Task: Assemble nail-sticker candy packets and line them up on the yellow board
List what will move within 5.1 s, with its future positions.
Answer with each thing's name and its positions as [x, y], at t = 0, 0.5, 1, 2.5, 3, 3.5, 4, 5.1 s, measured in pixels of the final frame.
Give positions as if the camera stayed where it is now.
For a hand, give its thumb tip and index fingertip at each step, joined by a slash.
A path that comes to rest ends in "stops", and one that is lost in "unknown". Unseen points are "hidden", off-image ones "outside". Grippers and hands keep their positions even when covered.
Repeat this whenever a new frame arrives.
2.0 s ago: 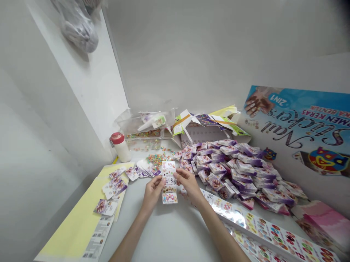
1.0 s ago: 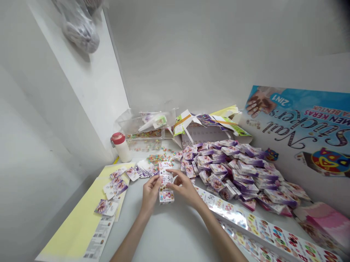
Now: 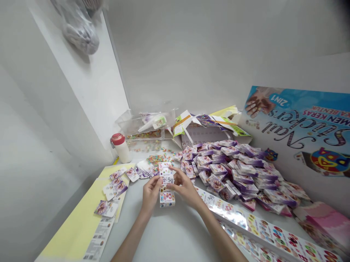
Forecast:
nail sticker strip: [166, 184] [166, 185] [166, 186] [168, 189] [164, 193] [164, 189] [167, 176] [169, 180]
right hand: [168, 185]/[169, 168] [168, 185]/[169, 168] [168, 185]/[169, 169] [172, 178]/[171, 177] [173, 181]/[169, 180] [172, 180]/[170, 181] [171, 178]/[173, 182] [172, 178]/[172, 175]

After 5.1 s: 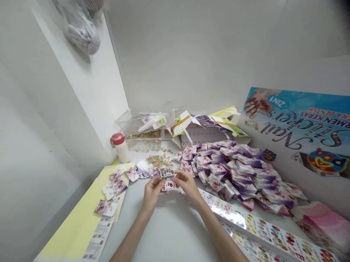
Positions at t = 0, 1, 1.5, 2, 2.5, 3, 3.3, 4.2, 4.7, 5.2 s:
nail sticker strip: [168, 180] [170, 175] [165, 181] [164, 177] [170, 185] [169, 186] [170, 186] [163, 175] [171, 181] [171, 184]
left hand: [166, 180]/[165, 177] [166, 180]/[164, 174] [159, 177]/[156, 167] [159, 178]/[158, 169] [166, 180]/[167, 186] [163, 178]/[162, 171] [167, 181]/[166, 171] [163, 177]/[157, 182] [172, 184]/[172, 181] [169, 180]/[171, 183]
right hand: [172, 178]/[172, 175] [174, 174]/[174, 174] [173, 183]/[168, 185] [170, 183]/[166, 177] [171, 177]/[172, 180] [172, 177]/[171, 171] [172, 178]/[168, 174] [171, 183]/[168, 177] [174, 176]/[179, 181] [173, 178]/[174, 179]

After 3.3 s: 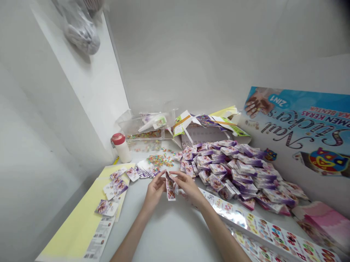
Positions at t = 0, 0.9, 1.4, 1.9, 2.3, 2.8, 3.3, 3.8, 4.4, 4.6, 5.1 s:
nail sticker strip: [171, 186] [164, 174] [172, 181] [172, 184] [165, 181] [166, 180] [168, 190] stops
left hand: [167, 181]/[166, 171] [163, 177]/[158, 182] [173, 184]/[172, 180] [169, 180]/[171, 183] [163, 178]/[163, 180] [160, 176]/[161, 177] [157, 175]/[156, 176] [162, 176]/[159, 170] [166, 181]/[158, 168] [166, 182]/[159, 167] [167, 180]/[163, 171]
right hand: [172, 178]/[169, 173] [172, 183]/[168, 177] [174, 176]/[179, 181] [173, 178]/[175, 179] [171, 181]/[170, 173] [172, 180]/[173, 179] [175, 180]/[172, 179] [171, 179]/[168, 178] [172, 180]/[168, 173] [172, 182]/[168, 173] [171, 180]/[168, 180]

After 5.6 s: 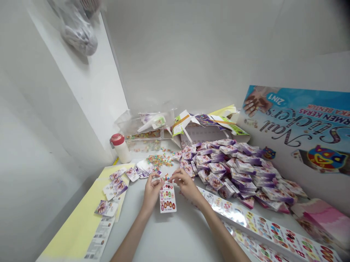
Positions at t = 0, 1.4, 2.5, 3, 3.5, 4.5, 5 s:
nail sticker strip: [167, 196] [165, 178] [178, 174] [176, 183] [177, 182] [180, 170] [171, 181]
small purple candy packet: [120, 186] [120, 186] [120, 186] [120, 186] [121, 186] [165, 179] [165, 187]
left hand: [166, 181]/[162, 176] [161, 177]/[162, 177] [167, 184]/[169, 184] [160, 180]/[162, 176] [137, 184]/[135, 170] [168, 182]/[166, 177] [169, 184]/[170, 178]
right hand: [175, 181]/[169, 182] [179, 181]/[169, 173] [179, 175]/[174, 172] [169, 182]/[167, 181] [172, 180]/[169, 181] [181, 170]/[181, 165] [175, 177]/[172, 174]

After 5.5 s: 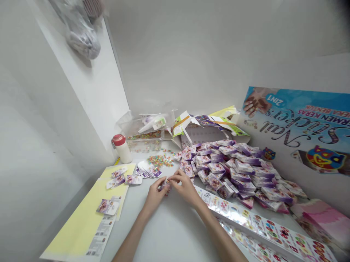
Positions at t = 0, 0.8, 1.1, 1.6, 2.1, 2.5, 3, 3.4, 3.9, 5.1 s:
small purple candy packet: [166, 186] [168, 186] [167, 189] [166, 188] [193, 162] hidden hidden hidden hidden hidden
nail sticker strip: hidden hidden hidden [206, 200] [206, 200] [206, 200] [202, 201] [199, 192] [171, 197] [174, 208]
left hand: [170, 184]/[170, 178] [170, 185]/[168, 181] [171, 186]/[167, 181] [168, 182]/[165, 180] [168, 181]/[163, 173] [166, 182]/[163, 175] [167, 183]/[166, 177] [183, 200]/[183, 192] [153, 173]/[155, 176] [162, 182]/[163, 178]
right hand: [171, 180]/[168, 183] [172, 179]/[171, 181] [171, 180]/[171, 182] [172, 181]/[168, 185] [192, 167]/[187, 162] [190, 173]/[186, 171] [194, 189]/[187, 178] [170, 181]/[167, 171] [171, 188]/[165, 179] [174, 178]/[170, 179]

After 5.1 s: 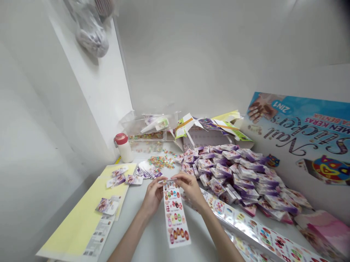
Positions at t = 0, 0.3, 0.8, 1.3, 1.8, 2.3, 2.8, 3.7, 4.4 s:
nail sticker strip: [175, 212] [180, 256] [177, 257] [168, 211] [148, 180] [155, 136] [140, 150] [136, 145] [163, 153]
left hand: [164, 184]/[164, 180] [169, 185]/[169, 182] [161, 183]/[163, 183] [165, 166]/[170, 169] [153, 150]/[155, 150] [155, 150]/[156, 148] [131, 147]/[132, 144] [139, 146]/[139, 146] [140, 176]/[143, 163]
right hand: [176, 180]/[172, 181] [176, 185]/[169, 186] [175, 252]/[164, 243] [166, 192]/[166, 192] [167, 153]/[158, 153] [161, 148]/[160, 149] [158, 172]/[156, 171] [164, 148]/[165, 147] [163, 152]/[163, 152]

